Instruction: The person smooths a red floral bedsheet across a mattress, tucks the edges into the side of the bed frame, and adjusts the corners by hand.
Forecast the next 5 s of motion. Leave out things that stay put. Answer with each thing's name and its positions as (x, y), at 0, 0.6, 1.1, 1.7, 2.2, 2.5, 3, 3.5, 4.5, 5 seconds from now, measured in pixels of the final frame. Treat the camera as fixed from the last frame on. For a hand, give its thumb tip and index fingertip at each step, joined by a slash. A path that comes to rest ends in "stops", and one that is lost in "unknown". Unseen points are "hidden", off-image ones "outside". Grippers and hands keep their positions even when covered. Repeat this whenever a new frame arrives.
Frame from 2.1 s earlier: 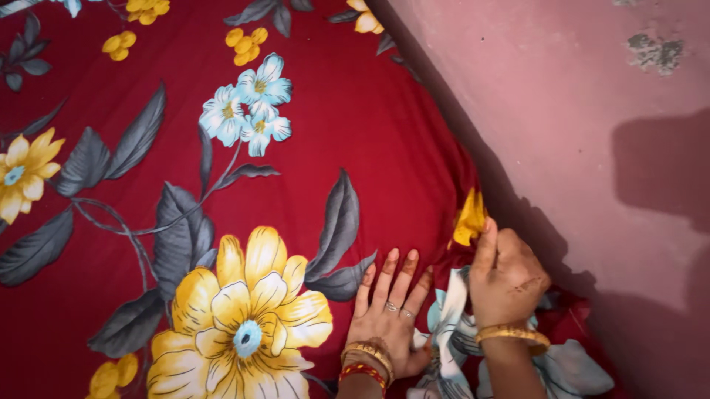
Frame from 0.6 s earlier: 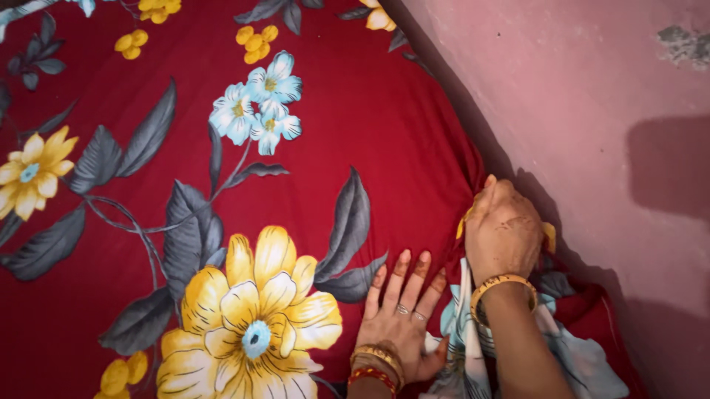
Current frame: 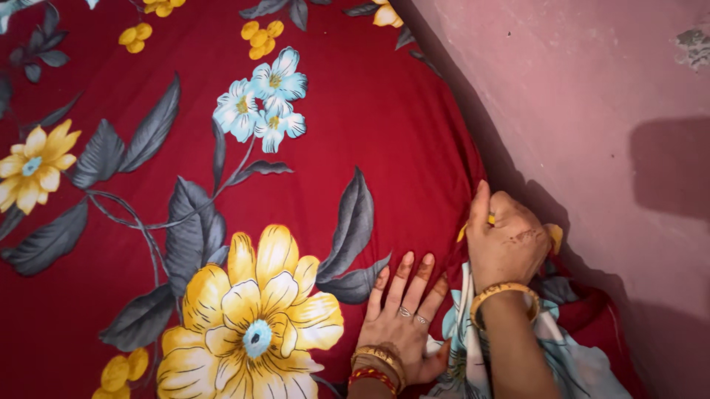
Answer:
red floral bedsheet: (233, 182) (233, 178) (232, 183) (239, 184) (238, 188) (238, 191) (231, 198) (239, 189) (236, 179) (232, 185)
left hand: (448, 345)/(442, 279) (446, 360)/(443, 289) (448, 359)/(439, 279) (449, 356)/(445, 288) (453, 350)/(448, 286) (459, 354)/(449, 289) (458, 357)/(453, 291) (459, 359)/(454, 292) (450, 372)/(444, 313) (455, 365)/(450, 305)
right hand: (485, 183)/(492, 221) (467, 185)/(471, 230) (440, 218)/(448, 226) (468, 293)/(494, 251) (469, 285)/(497, 251) (469, 282)/(497, 252) (471, 289)/(499, 254) (475, 289)/(502, 254) (479, 273)/(507, 244) (478, 276)/(503, 249)

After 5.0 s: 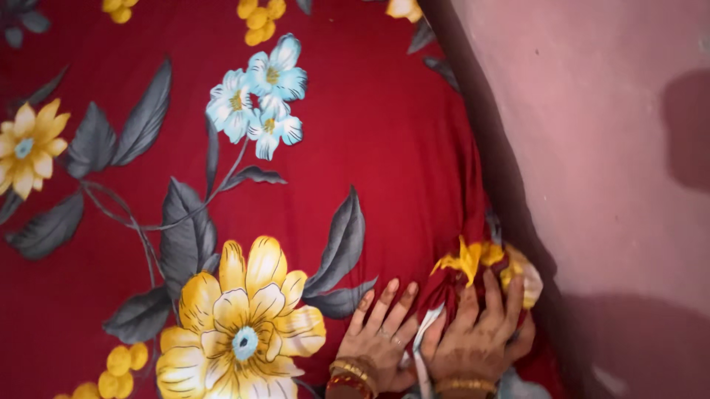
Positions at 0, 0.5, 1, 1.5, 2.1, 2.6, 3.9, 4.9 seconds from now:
red floral bedsheet: (224, 186) (219, 182) (223, 192) (224, 189) (222, 191) (225, 190) (223, 197) (225, 202)
left hand: (414, 366)/(417, 315) (418, 312)/(415, 271) (422, 268)/(426, 243) (421, 277)/(421, 253) (427, 282)/(433, 266) (429, 285)/(439, 269) (423, 273)/(440, 252) (433, 276)/(430, 259)
right hand: (444, 305)/(470, 284) (429, 307)/(460, 283) (427, 308)/(455, 284) (424, 309)/(452, 282) (426, 310)/(453, 286) (436, 311)/(464, 287) (430, 277)/(432, 280) (431, 283)/(449, 262)

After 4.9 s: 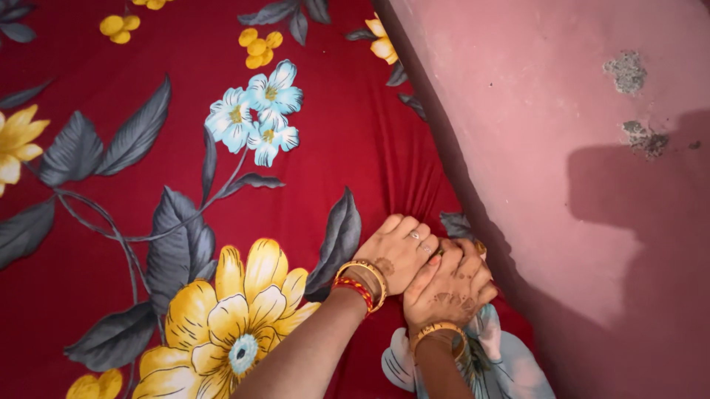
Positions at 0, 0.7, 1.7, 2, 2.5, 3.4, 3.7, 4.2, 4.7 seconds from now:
red floral bedsheet: (225, 193) (220, 202) (232, 229) (237, 208) (230, 200) (230, 195) (227, 196) (221, 195) (223, 192)
left hand: (431, 258)/(425, 246) (429, 259)/(429, 245) (438, 248)/(434, 235) (432, 252)/(432, 238) (434, 251)/(430, 240) (436, 258)/(423, 249) (430, 252)/(419, 244) (435, 206)/(404, 197) (456, 204)/(453, 195)
right hand: (433, 257)/(446, 239) (429, 256)/(451, 247) (438, 245)/(438, 258) (439, 249)/(438, 250) (437, 252)/(444, 246) (438, 256)/(447, 236) stops

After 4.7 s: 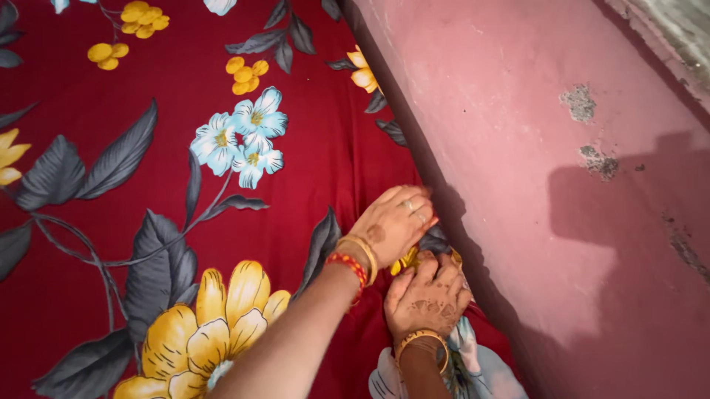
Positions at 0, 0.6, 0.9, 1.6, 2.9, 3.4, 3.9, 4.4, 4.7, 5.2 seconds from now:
left hand: (432, 220)/(429, 212) (445, 202)/(433, 210) (441, 202)/(428, 212) (398, 256)/(397, 229) (387, 274)/(384, 221) (389, 269)/(379, 207) (386, 273)/(378, 208) (389, 273)/(381, 205) (390, 274)/(375, 212) (385, 251)/(373, 197)
right hand: (407, 270)/(428, 250) (405, 271)/(428, 250) (405, 272)/(429, 248) (404, 273)/(426, 251) (407, 233)/(411, 209) (411, 188)/(416, 181) (411, 179)/(415, 175) (403, 188)/(405, 182) (383, 179)/(412, 159) (401, 171)/(408, 165)

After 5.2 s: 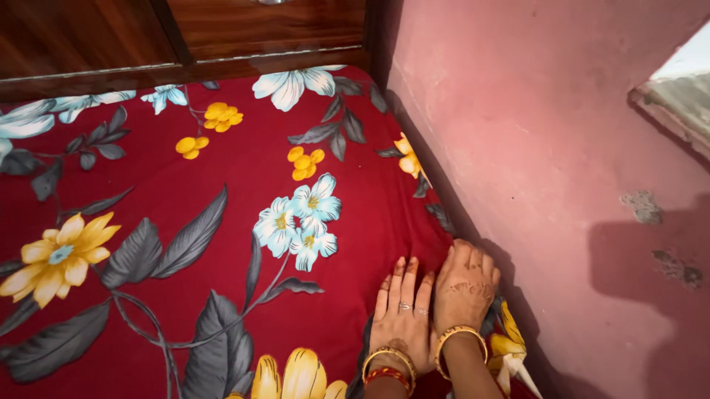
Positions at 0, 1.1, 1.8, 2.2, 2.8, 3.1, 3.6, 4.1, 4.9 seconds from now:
red floral bedsheet: (268, 296) (265, 287) (265, 291) (263, 294) (267, 292) (267, 290) (267, 287) (260, 281) (261, 252)
left hand: (434, 332)/(421, 275) (429, 331)/(417, 262) (435, 335)/(416, 271) (434, 344)/(413, 294) (430, 333)/(417, 271) (421, 335)/(408, 297) (431, 321)/(410, 264) (421, 290)/(410, 253) (420, 237)/(424, 222)
right hand: (450, 251)/(456, 244) (449, 250)/(451, 256) (421, 262)/(436, 266) (417, 249)/(436, 235) (438, 247)/(444, 252) (427, 256)/(429, 258) (441, 250)/(433, 248) (427, 250)/(428, 268) (431, 249)/(436, 274)

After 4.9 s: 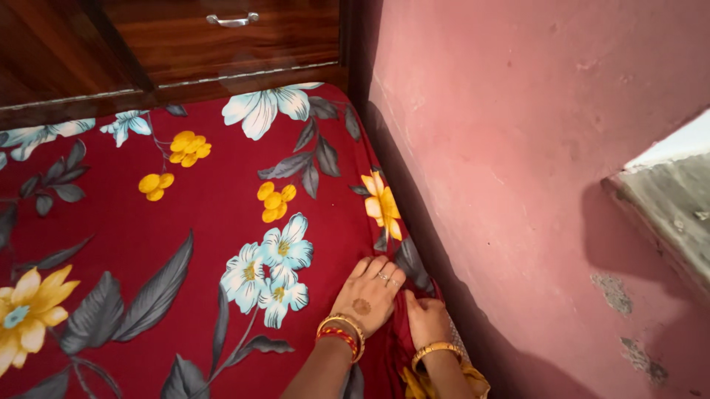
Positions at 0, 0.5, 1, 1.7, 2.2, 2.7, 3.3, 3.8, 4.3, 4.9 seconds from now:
red floral bedsheet: (235, 310) (230, 314) (235, 296) (233, 279) (228, 278) (224, 270) (214, 257) (205, 257) (200, 276) (190, 267)
left hand: (391, 294)/(396, 278) (393, 303)/(393, 288) (383, 300)/(373, 280) (373, 307)/(368, 277) (371, 312)/(367, 281) (371, 315)/(367, 281) (362, 314)/(357, 287) (339, 285)/(356, 262) (356, 300)/(355, 286) (288, 273)/(262, 240)
right hand: (407, 292)/(412, 314) (407, 292)/(412, 314) (404, 295)/(407, 321) (395, 286)/(417, 282) (425, 278)/(434, 287) (400, 265)/(413, 255) (319, 230)/(328, 211) (303, 256)/(314, 220) (369, 279)/(368, 251) (362, 266)/(369, 233)

